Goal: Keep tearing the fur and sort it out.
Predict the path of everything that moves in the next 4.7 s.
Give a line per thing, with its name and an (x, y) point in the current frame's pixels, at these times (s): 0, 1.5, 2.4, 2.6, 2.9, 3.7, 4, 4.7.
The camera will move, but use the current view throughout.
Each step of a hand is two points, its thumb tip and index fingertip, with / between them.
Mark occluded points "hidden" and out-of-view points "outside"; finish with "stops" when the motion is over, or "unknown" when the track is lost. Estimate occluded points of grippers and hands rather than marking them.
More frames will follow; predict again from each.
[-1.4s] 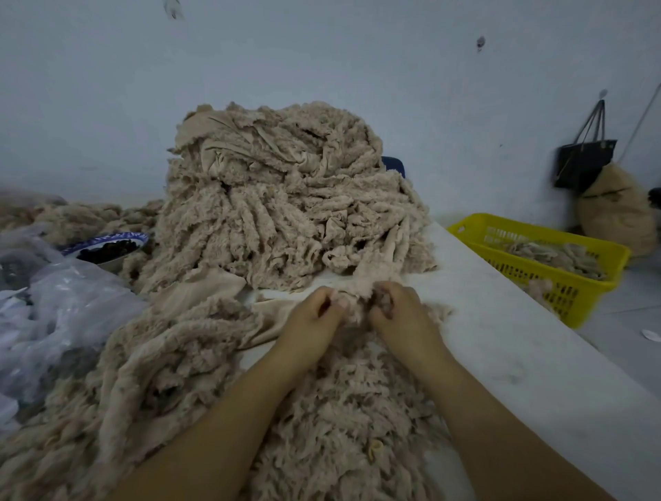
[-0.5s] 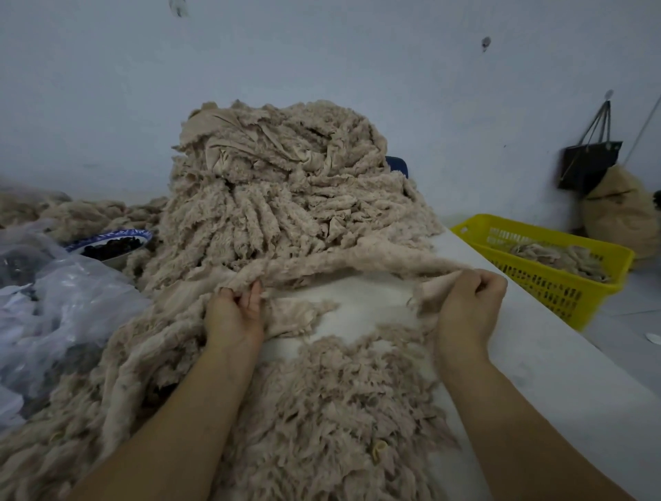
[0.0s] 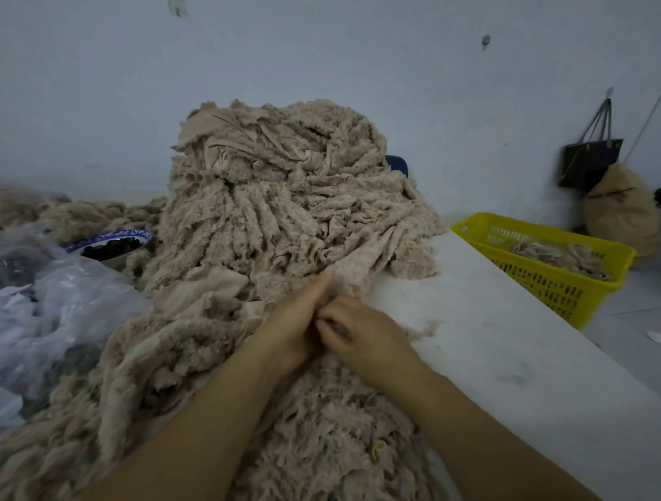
beige fur strip: (353, 277) (350, 289) (359, 266) (336, 264) (338, 290) (333, 288) (320, 278) (335, 285)
left hand: (339, 271)/(356, 293) (294, 252)/(304, 232) (316, 264)/(330, 271) (299, 257)/(321, 267) (336, 282)/(346, 297) (302, 263)/(316, 280) (298, 277)/(315, 275) (308, 271)/(317, 281)
right hand: (312, 321)/(307, 321) (389, 309)/(378, 288) (411, 297)/(402, 279) (402, 279)/(394, 277) (335, 287)/(340, 283) (367, 269)/(359, 288) (365, 281)/(372, 302) (377, 286)/(383, 303)

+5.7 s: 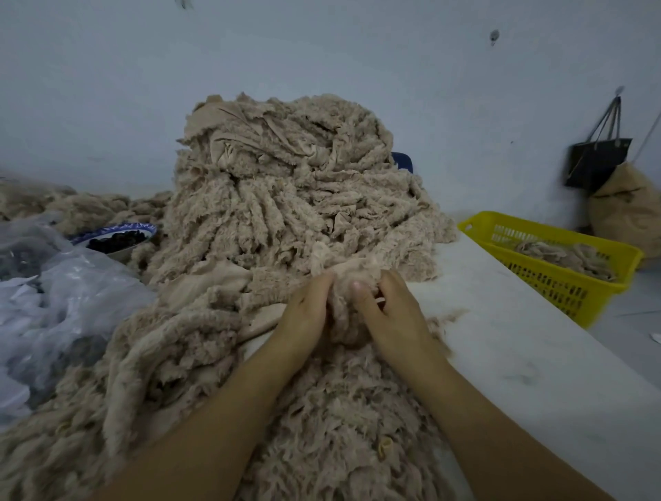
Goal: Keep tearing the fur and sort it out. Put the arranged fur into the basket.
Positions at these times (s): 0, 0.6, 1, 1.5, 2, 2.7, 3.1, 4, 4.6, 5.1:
beige fur strip: (349, 294) (350, 268) (355, 277) (334, 283) (316, 258) (350, 286) (330, 309) (351, 292) (355, 286) (362, 318)
left hand: (330, 266)/(347, 305) (326, 262)/(336, 262) (349, 272)/(357, 271) (301, 258)/(315, 271) (296, 239)/(315, 234) (343, 282)/(335, 300) (326, 291)/(328, 298) (336, 290)/(337, 300) (355, 277)/(358, 286) (381, 309)/(379, 316)
right hand: (353, 278)/(372, 300) (343, 293)/(343, 281) (366, 269)/(368, 256) (383, 261)/(380, 276) (321, 309)/(327, 296) (302, 342)/(308, 348) (358, 282)/(359, 308) (371, 271)/(358, 280) (377, 273)/(360, 288) (362, 272)/(334, 292)

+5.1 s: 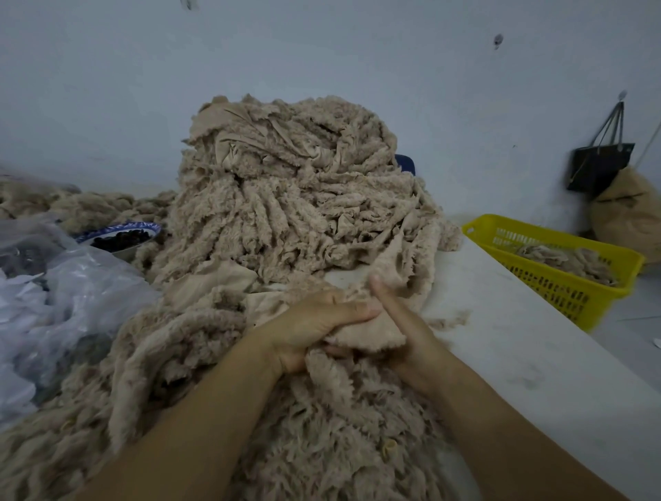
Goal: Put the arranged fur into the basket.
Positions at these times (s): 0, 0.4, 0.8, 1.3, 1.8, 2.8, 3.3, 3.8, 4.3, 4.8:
beige fur strip: (367, 320) (350, 288) (324, 280) (338, 277) (363, 291) (374, 295) (357, 289) (350, 312) (346, 313) (329, 298)
left hand: (386, 311)/(383, 318) (367, 290)/(372, 304) (331, 244)/(337, 250) (262, 235)/(275, 237) (354, 273)/(358, 265) (348, 290)/(340, 314) (329, 278)/(344, 287) (343, 270)/(359, 279) (329, 269)/(351, 286) (290, 255)/(310, 263)
right hand: (367, 274)/(339, 294) (407, 262)/(367, 285) (312, 321)/(327, 346) (407, 257)/(388, 265) (381, 267)/(373, 263) (388, 282)/(404, 302) (322, 304)/(357, 341) (357, 282)/(359, 312) (362, 284)/(377, 316) (380, 294)/(401, 313)

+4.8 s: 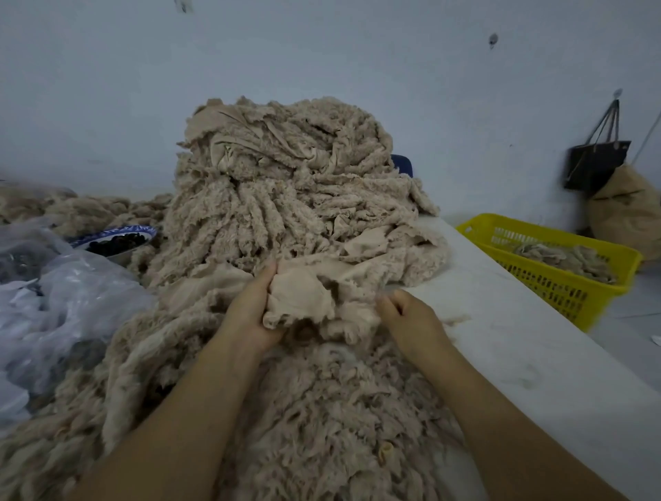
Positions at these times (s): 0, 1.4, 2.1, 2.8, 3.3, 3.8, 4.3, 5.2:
beige fur strip: (325, 300) (334, 301) (319, 300) (323, 306) (332, 298) (349, 315) (354, 295) (340, 303)
left hand: (285, 258)/(307, 265) (271, 257)/(297, 261) (289, 260)/(313, 271) (330, 273)/(353, 277) (311, 276)/(316, 290) (330, 311)/(353, 295) (355, 277)/(362, 286) (321, 299)/(330, 278)
right hand: (377, 295)/(398, 315) (394, 275)/(385, 293) (310, 327)/(331, 364) (348, 302)/(359, 282) (395, 313)/(394, 294) (389, 302)/(391, 264) (372, 300)/(378, 258) (384, 302)/(390, 277)

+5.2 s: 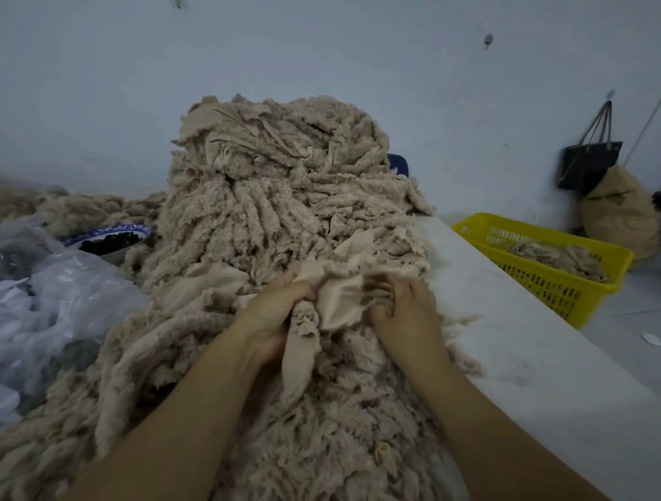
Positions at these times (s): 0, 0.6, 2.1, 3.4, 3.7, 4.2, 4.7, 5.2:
beige fur strip: (336, 302) (338, 315) (353, 286) (365, 315) (356, 314) (336, 294) (330, 305) (350, 305)
left hand: (317, 298)/(326, 277) (340, 261)/(344, 292) (333, 247)/(352, 261) (330, 327)/(300, 344) (344, 292)/(345, 310) (331, 291)/(338, 302) (304, 281)/(326, 293) (345, 284)/(341, 286)
right hand: (380, 301)/(386, 276) (368, 309)/(364, 309) (370, 268)/(352, 268) (374, 306)/(376, 307) (376, 309)/(374, 306) (324, 309)/(323, 317) (360, 287)/(362, 319) (370, 297)/(385, 313)

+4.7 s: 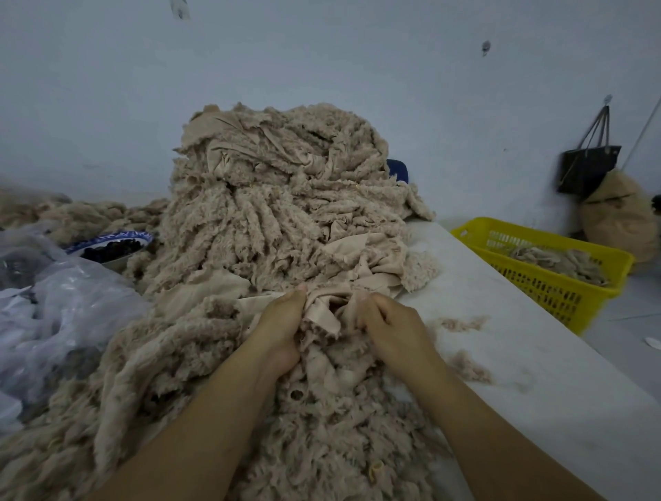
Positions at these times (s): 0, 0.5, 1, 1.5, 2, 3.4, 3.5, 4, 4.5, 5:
beige fur strip: (330, 312) (350, 312) (342, 306) (339, 306) (341, 305) (338, 306) (337, 321) (346, 315) (396, 301) (538, 276)
left hand: (304, 288)/(326, 299) (345, 290)/(341, 293) (307, 284)/(328, 290) (334, 276)/(344, 294) (304, 257)/(320, 273) (325, 264)/(336, 278) (341, 265)/(352, 283) (311, 266)/(318, 278) (291, 264)/(297, 267) (375, 315)/(384, 318)
right hand: (360, 294)/(362, 326) (369, 303)/(385, 319) (374, 317)/(387, 303) (366, 295)/(367, 282) (390, 298)/(393, 318) (384, 266)/(380, 267) (338, 294)/(338, 279) (360, 288)/(352, 282) (406, 272)/(396, 275) (414, 269)/(406, 277)

